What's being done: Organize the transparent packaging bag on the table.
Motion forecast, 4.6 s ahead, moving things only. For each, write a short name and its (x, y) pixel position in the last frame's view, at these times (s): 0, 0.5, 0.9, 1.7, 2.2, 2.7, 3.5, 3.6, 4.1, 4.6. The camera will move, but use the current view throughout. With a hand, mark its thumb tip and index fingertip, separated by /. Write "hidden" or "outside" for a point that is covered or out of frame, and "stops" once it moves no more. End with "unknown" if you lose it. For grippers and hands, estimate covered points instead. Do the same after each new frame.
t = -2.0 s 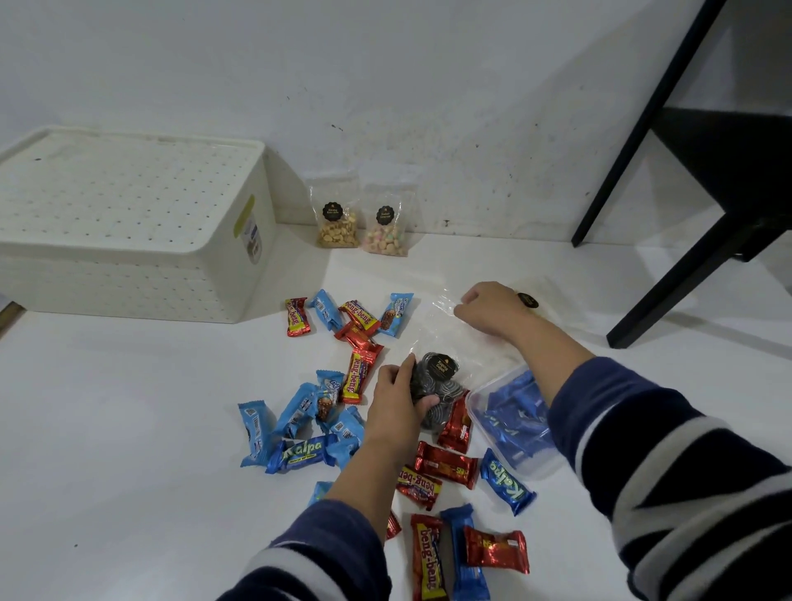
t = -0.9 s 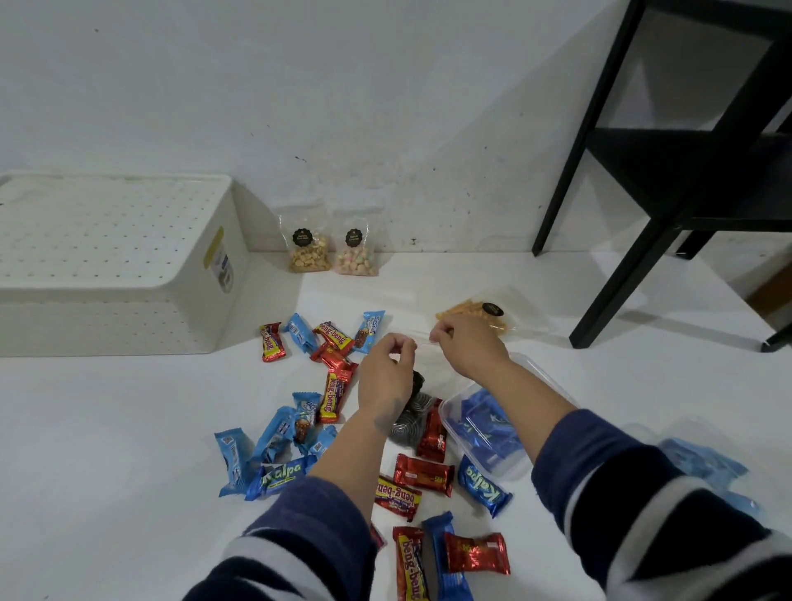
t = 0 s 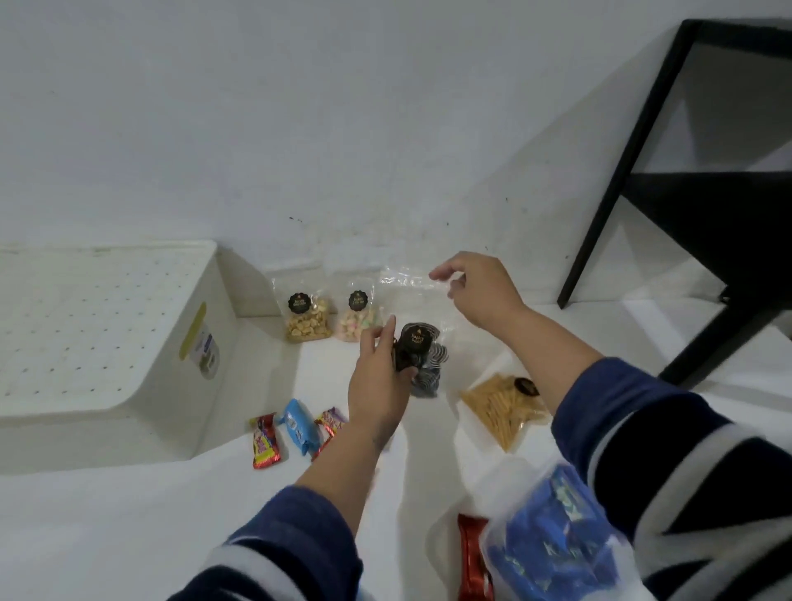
clear bag of dark cookies: (418, 353) (416, 325) (408, 331) stops
clear bag of orange snack sticks: (507, 403) (507, 403) (507, 403) (456, 470) (424, 562) (426, 567) (428, 559) (430, 559) (430, 562) (432, 571)
left hand: (410, 366)/(391, 313) (405, 340)/(392, 295) (505, 378)/(488, 350) (466, 511)/(432, 432) (449, 584)/(388, 495) (444, 575)/(391, 498) (445, 566)/(398, 489) (445, 564)/(398, 488) (444, 566)/(396, 488) (447, 570)/(401, 492)
right hand: (460, 281)/(432, 273) (458, 282)/(431, 267) (539, 346)/(519, 337) (518, 409)/(509, 394) (505, 477)/(485, 465) (481, 469)/(484, 466) (465, 442)/(458, 444) (467, 442)/(458, 443) (452, 434)/(445, 437) (448, 434)/(435, 444)

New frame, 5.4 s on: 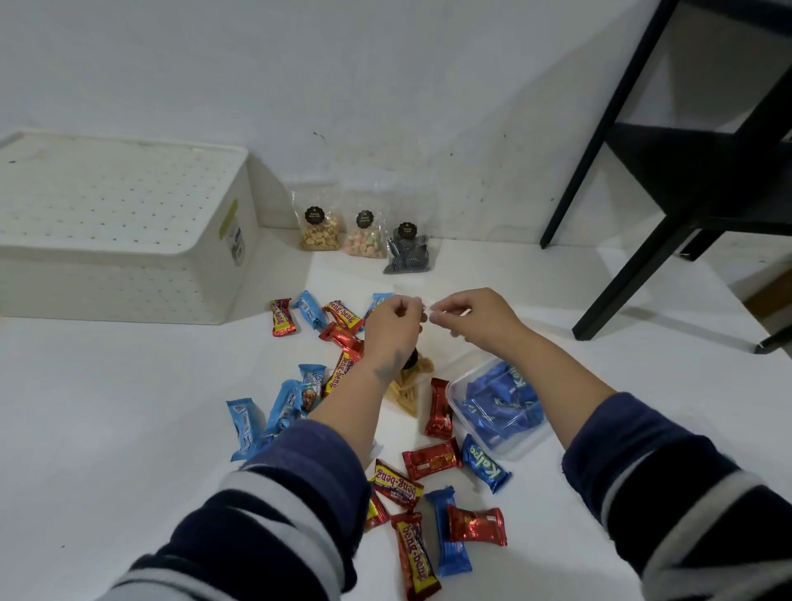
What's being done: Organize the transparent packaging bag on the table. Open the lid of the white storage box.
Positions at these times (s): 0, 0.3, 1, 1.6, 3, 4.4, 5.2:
clear bag of orange snack sticks: (410, 378) (411, 377) (416, 348) (462, 234) (457, 238) stops
white perforated box lid: (105, 190) (105, 190) (105, 190) (105, 190) (105, 190) (158, 217) (86, 199)
left hand: (417, 296)/(426, 311) (420, 302)/(427, 316) (422, 362)/(398, 309) (466, 244)/(443, 205) (316, 399)/(314, 365) outside outside
right hand: (432, 312)/(430, 313) (444, 305)/(440, 317) (439, 328)/(431, 302) (478, 220)/(474, 191) (353, 391)/(355, 351) (151, 192)/(205, 165) (95, 193)/(184, 138)

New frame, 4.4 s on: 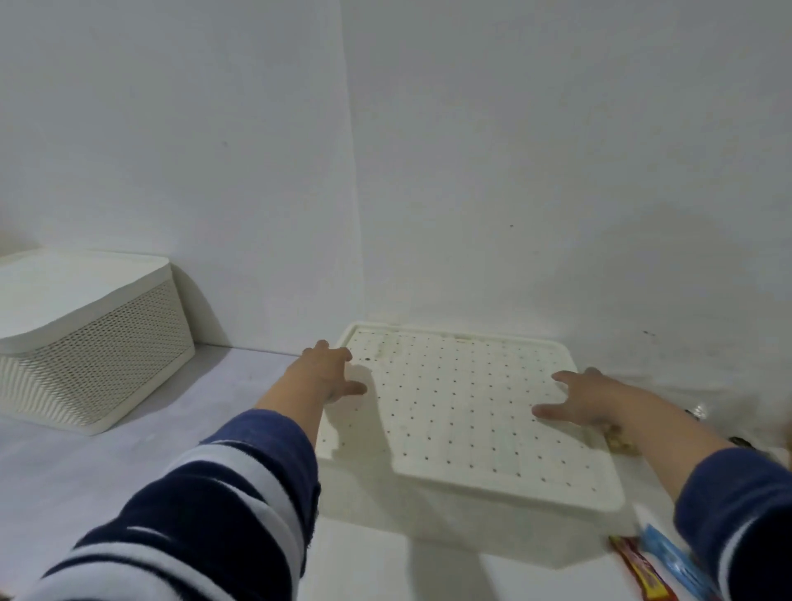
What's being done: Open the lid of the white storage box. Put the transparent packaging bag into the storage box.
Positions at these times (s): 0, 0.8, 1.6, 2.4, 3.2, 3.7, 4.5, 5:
clear bag of golden nuts: (618, 436) (618, 436) (618, 436) (618, 436) (618, 436) (627, 427) (662, 379) (432, 395)
clear bag of pastel marshmallows: (685, 439) (685, 439) (685, 439) (685, 439) (685, 439) (679, 439) (760, 389) (531, 412)
white perforated box lid: (460, 406) (464, 402) outside outside stops
left hand: (366, 388)/(348, 354) (347, 390)/(317, 344) outside outside (674, 480)/(650, 450) (629, 434)/(623, 388) (628, 387)/(639, 323) (392, 402)/(410, 332)
right hand: (529, 409)/(556, 370) (531, 430)/(595, 362) outside outside (729, 492)/(721, 471) (703, 455)/(705, 403) outside (556, 437)/(577, 354)

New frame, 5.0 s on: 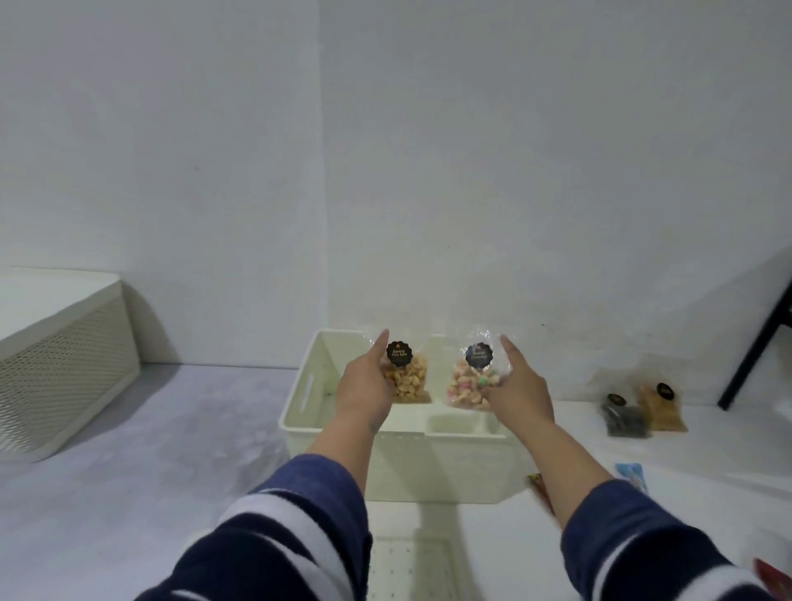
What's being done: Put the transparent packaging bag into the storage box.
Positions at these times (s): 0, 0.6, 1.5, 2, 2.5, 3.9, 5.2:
clear bag of dark cookies: (622, 414) (622, 414) (622, 414) (622, 414) (622, 414) (614, 401) (419, 391)
clear bag of orange snack sticks: (662, 405) (662, 405) (662, 405) (662, 405) (662, 405) (674, 393) (449, 380)
clear bag of golden nuts: (405, 372) (357, 382) (348, 387) stops
clear bag of pastel marshmallows: (475, 375) (396, 382) (391, 393) stops
left hand: (377, 378)/(386, 325) (331, 379)/(344, 349) (382, 385)/(385, 374) (547, 427)/(547, 411) (648, 435)/(639, 423) (610, 409)/(592, 377) (412, 396)/(402, 370)
right hand: (492, 390)/(502, 333) (407, 389)/(411, 355) (443, 391)/(444, 375) (625, 469)/(624, 454) (744, 464)/(737, 466) (689, 396)/(686, 365) (468, 369)/(463, 349)

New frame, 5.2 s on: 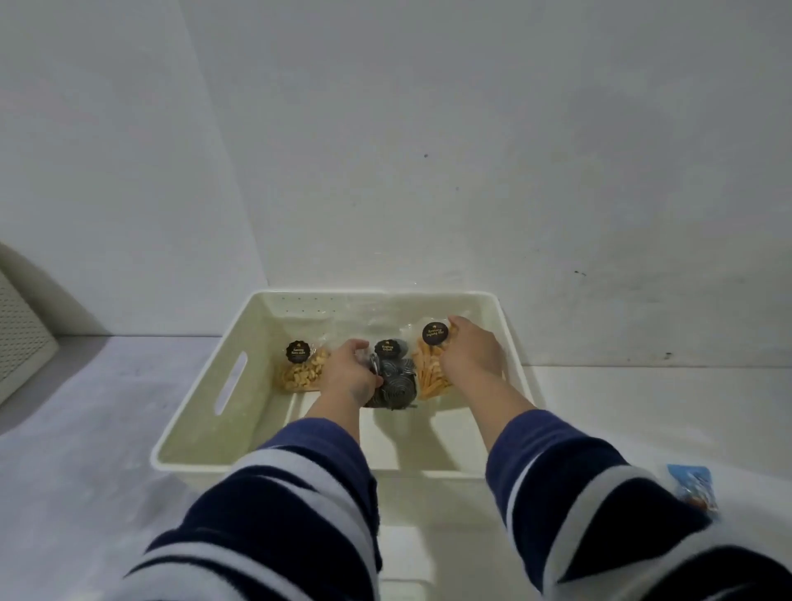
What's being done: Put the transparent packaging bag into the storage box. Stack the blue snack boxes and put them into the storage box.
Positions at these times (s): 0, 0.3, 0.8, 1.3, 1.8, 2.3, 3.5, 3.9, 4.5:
clear bag of orange snack sticks: (432, 358) (440, 371) (450, 366) stops
left hand: (379, 383)/(368, 345) (386, 383)/(382, 348) (404, 374)/(405, 347) outside/(721, 596) outside outside outside outside outside
right hand: (458, 345)/(453, 312) (444, 362)/(446, 342) (472, 370)/(470, 352) outside unknown

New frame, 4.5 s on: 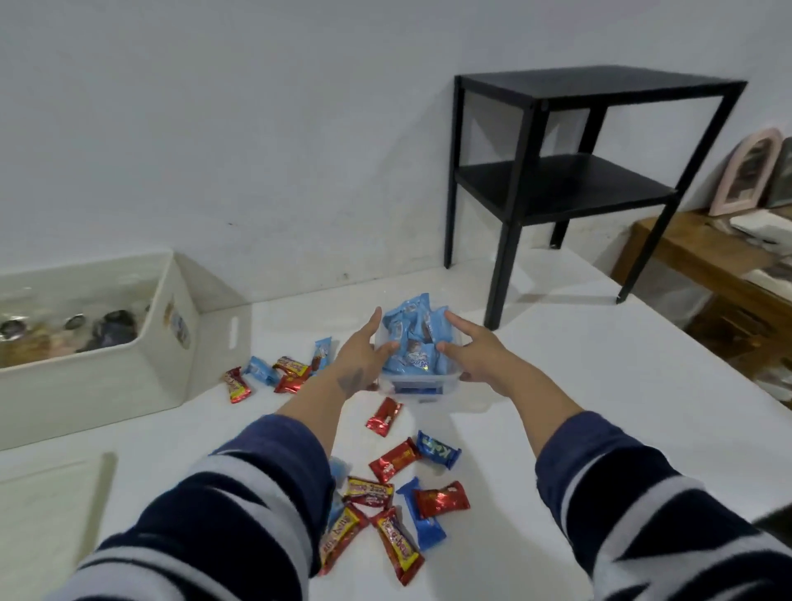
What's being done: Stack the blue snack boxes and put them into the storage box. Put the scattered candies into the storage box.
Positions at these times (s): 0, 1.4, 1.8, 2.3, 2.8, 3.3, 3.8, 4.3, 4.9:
clear tub of dark blue snacks: (418, 385) (102, 362) (120, 353) hidden hidden hidden hidden hidden hidden
clear tub of light blue snacks: (417, 338) (108, 344) (127, 336) stops
bunch of mostly light blue candies: (334, 483) (334, 483) (334, 483) (334, 483) (334, 483) (334, 483) (282, 487) (284, 472) (291, 479)
bunch of red and dark blue candies: (406, 492) (406, 492) (406, 492) (406, 492) (406, 492) (406, 492) (397, 486) (359, 475) (362, 477)
left hand: (396, 338)/(376, 304) (79, 358)/(85, 330) (106, 363)/(105, 323) (133, 302)/(137, 290) (225, 386)/(218, 360) (341, 516)/(317, 459) (342, 536)/(302, 461) (322, 498)/(300, 453) (296, 521)/(294, 485)
right hand: (438, 342)/(445, 310) (108, 340)/(125, 317) (100, 296)/(117, 283) (148, 299)/(165, 282) (280, 392)/(290, 367) (373, 515)/(382, 448) (366, 533)/(369, 446) (332, 489)/(332, 453) (337, 473)/(335, 449)

